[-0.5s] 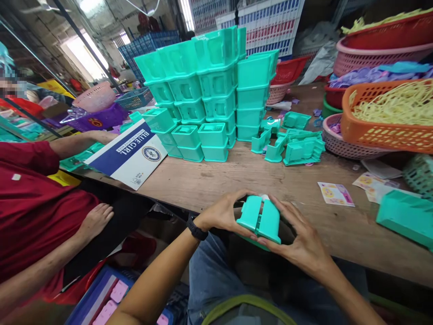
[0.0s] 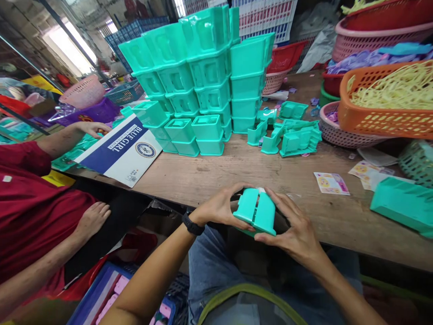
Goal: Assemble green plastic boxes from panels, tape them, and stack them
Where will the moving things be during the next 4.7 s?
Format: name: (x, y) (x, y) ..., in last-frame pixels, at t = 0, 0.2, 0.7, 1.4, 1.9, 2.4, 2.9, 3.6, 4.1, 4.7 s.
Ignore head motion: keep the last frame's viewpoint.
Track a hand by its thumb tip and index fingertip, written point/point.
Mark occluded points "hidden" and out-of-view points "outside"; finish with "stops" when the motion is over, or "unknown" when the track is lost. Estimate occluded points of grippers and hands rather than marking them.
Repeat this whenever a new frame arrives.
green plastic two-piece box: (256, 210) (255, 209) (253, 210) (240, 216) (257, 226) (253, 220) (250, 220) (257, 201) (264, 202) (266, 202)
left hand: (257, 233)/(260, 191) (255, 233)/(258, 190) (255, 239)/(254, 185) (251, 242)/(236, 188) (242, 254)/(241, 199) (253, 238)/(245, 196) (249, 236)/(242, 196) (253, 219)/(234, 189) (255, 223)/(234, 189) (254, 216)/(239, 189)
right hand: (254, 234)/(261, 188) (250, 229)/(262, 187) (247, 235)/(262, 186) (242, 238)/(252, 197) (252, 230)/(250, 192) (265, 223)/(250, 192) (258, 220)/(249, 199) (246, 222)/(242, 209) (247, 223)/(238, 210) (254, 226)/(236, 211)

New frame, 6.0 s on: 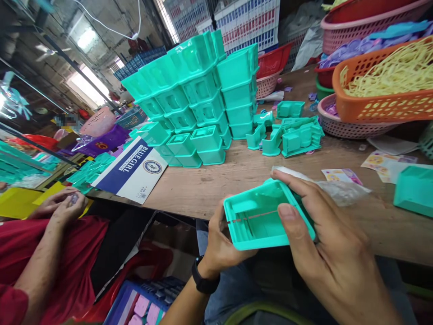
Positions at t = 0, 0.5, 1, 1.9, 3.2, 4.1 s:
green plastic two-piece box: (267, 215) (265, 215) (269, 212) (265, 213) (266, 210) (275, 220)
left hand: (261, 241)/(241, 197) (252, 240)/(249, 194) (276, 235)/(257, 189) (280, 233)/(266, 197) (282, 226)/(264, 193) (285, 237)/(275, 203)
right hand: (282, 208)/(271, 175) (279, 207)/(269, 175) (298, 184)/(270, 190) (272, 199)/(262, 189) (256, 206)/(255, 185) (289, 198)/(265, 204)

